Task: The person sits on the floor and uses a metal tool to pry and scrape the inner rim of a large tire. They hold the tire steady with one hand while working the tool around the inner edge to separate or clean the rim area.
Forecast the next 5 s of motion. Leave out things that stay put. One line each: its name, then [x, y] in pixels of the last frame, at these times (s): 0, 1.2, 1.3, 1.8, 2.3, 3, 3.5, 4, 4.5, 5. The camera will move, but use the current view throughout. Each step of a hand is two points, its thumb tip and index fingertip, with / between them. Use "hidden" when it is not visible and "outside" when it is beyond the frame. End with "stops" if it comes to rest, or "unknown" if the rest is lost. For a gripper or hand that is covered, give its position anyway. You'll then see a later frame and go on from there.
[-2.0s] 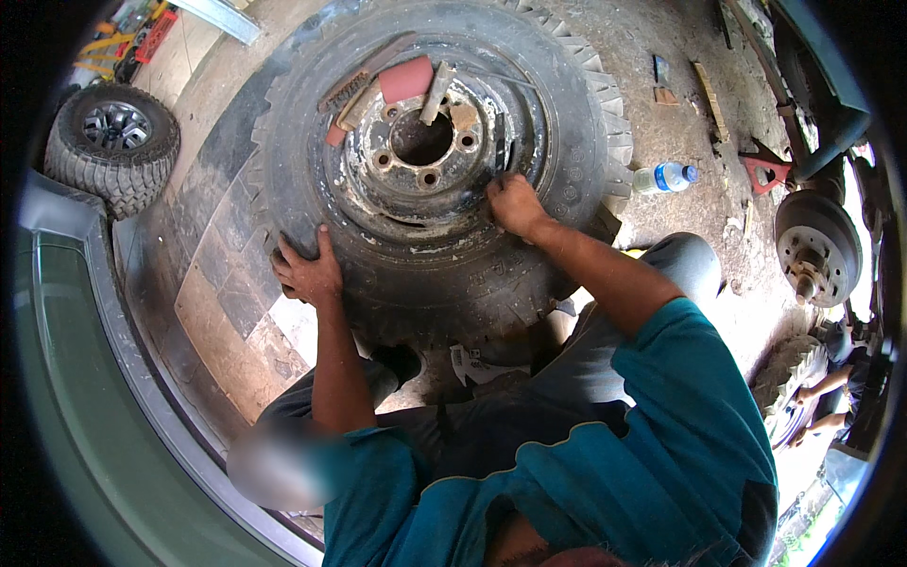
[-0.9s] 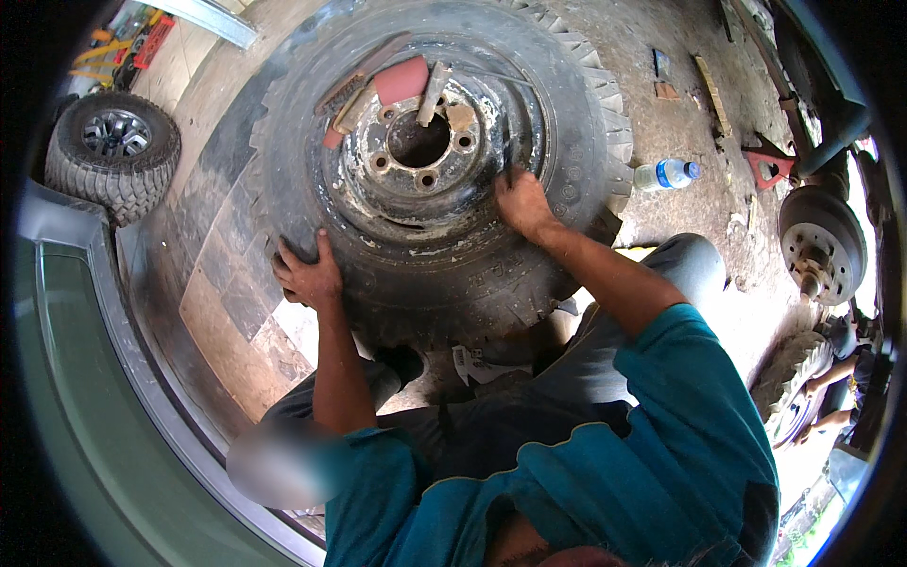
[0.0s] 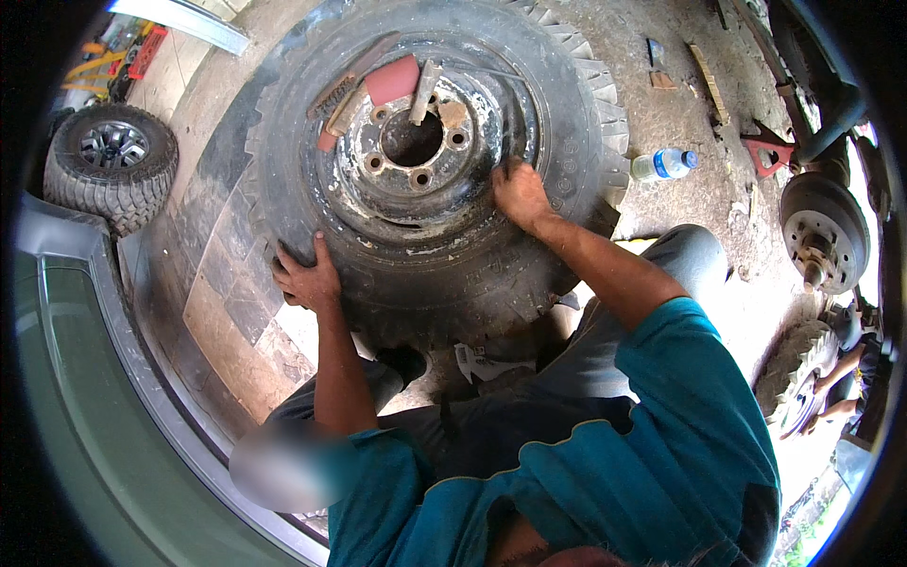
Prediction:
metal scraper with dark handle: [506, 152] [505, 127] [502, 127] [499, 122] [497, 117] [504, 132] [500, 129] [501, 138] [503, 137] [507, 129]
right hand: [488, 175]/[498, 183] [522, 156]/[510, 136] [519, 156]/[507, 137] [513, 146]/[499, 127] [514, 147]/[501, 129] [509, 139]/[499, 131] [513, 150]/[506, 135] [513, 159]/[506, 146] [506, 160]/[503, 146] [510, 135]/[512, 122]

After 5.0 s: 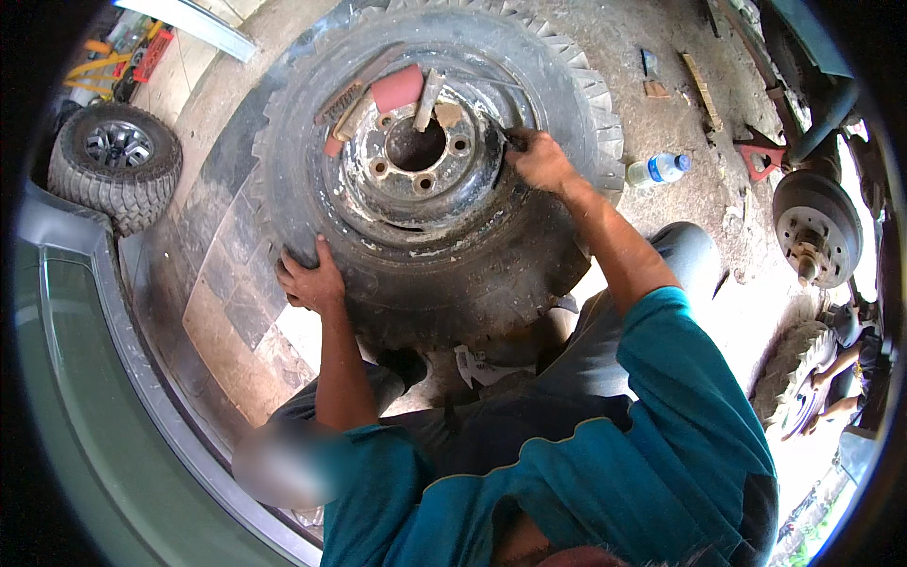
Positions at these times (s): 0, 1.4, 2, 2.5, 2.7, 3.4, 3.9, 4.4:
metal scraper with dark handle: [507, 136] [525, 120] [501, 135] stops
right hand: [511, 142]/[512, 130] [506, 132]/[517, 117] [503, 156]/[501, 138] [505, 159]/[500, 148] [506, 159]/[500, 146] [507, 150]/[501, 134] [503, 144]/[498, 135] [504, 153]/[499, 142]

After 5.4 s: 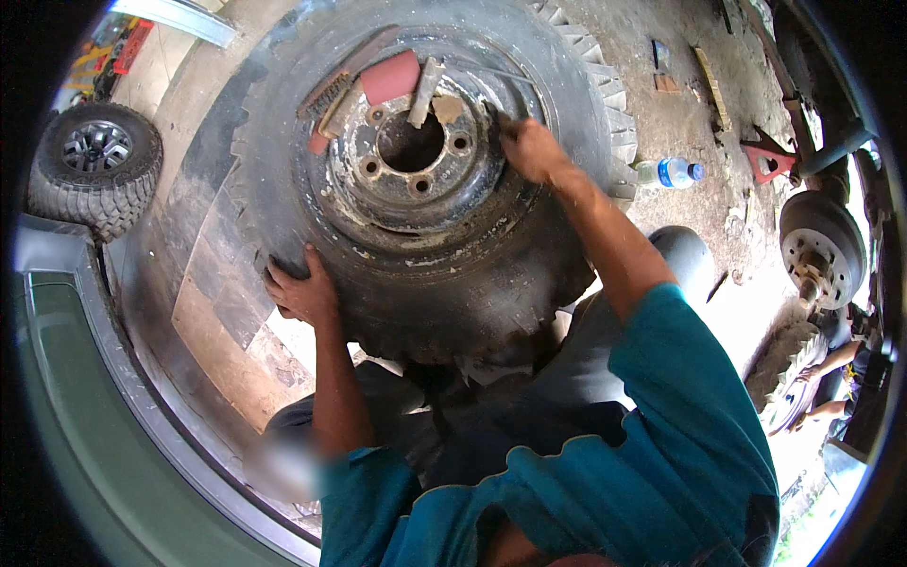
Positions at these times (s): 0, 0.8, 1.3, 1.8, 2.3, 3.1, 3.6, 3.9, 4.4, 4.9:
metal scraper with dark handle: [499, 118] [503, 123] [513, 78] [529, 99] [512, 123] [515, 106] [513, 122] [503, 128] stops
right hand: [502, 135]/[500, 125] [504, 137]/[504, 125] [516, 113]/[505, 108] [513, 136]/[519, 119] [517, 151]/[511, 117] [516, 154]/[508, 118] [518, 156]/[511, 119] stops

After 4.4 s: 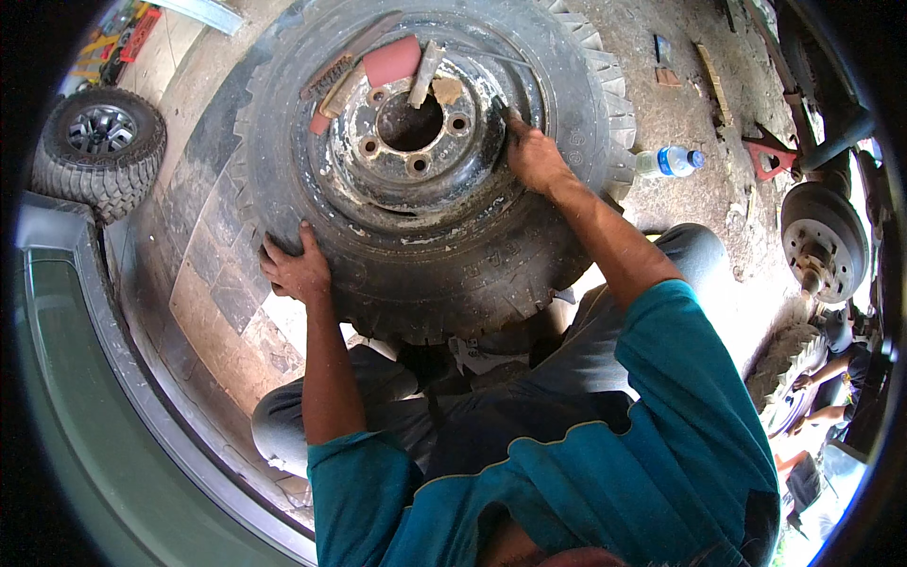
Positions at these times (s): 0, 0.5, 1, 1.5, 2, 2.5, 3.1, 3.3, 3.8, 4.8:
metal scraper with dark handle: [505, 112] [503, 114] [507, 113] [512, 99] [511, 109] [503, 110] [529, 105] [525, 99] [501, 115] [503, 113]

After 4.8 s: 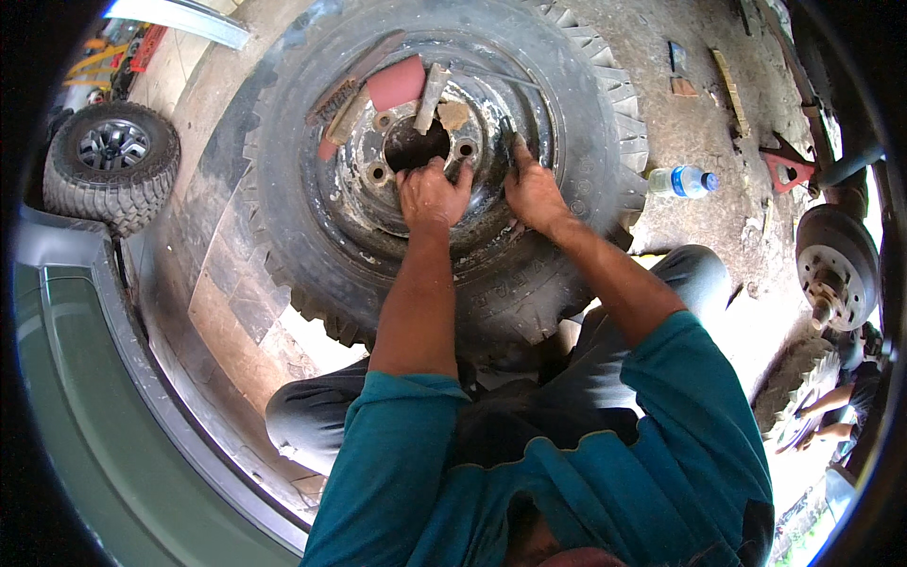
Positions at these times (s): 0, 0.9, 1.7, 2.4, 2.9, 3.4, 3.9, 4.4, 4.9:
metal scraper with dark handle: [512, 136] [526, 124] [509, 125] [519, 95] [513, 123] [532, 86] [515, 90] [521, 110] [518, 112]
right hand: [514, 168]/[526, 131] [517, 169]/[523, 131] [509, 173]/[514, 127] [517, 136]/[522, 92] [517, 146]/[519, 102] [521, 141]/[524, 97] [514, 142]/[516, 104] [510, 163]/[521, 122] [516, 154]/[521, 122]

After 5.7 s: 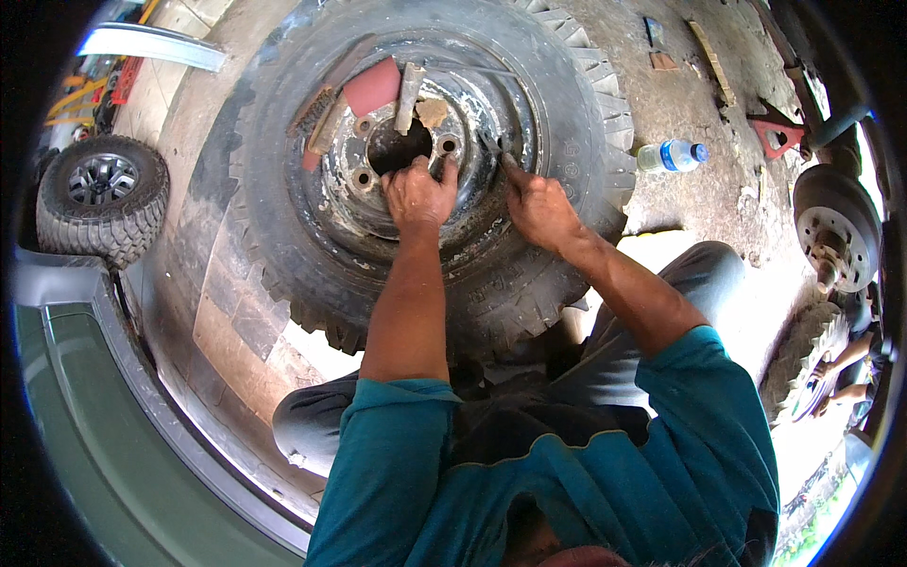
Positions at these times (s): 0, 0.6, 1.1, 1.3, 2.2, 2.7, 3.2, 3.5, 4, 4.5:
metal scraper with dark handle: [497, 152] [500, 137] [496, 137] [495, 136] [491, 131] [491, 136] [490, 142] [485, 152] [485, 146] [489, 142]
right hand: [508, 183]/[504, 158] [505, 164]/[506, 155] [502, 151]/[500, 148] [503, 149]/[501, 148] [498, 163]/[494, 145] [497, 167]/[494, 155] [490, 181]/[494, 152] [484, 179]/[491, 146] [482, 173]/[486, 153] [486, 161]/[488, 142]

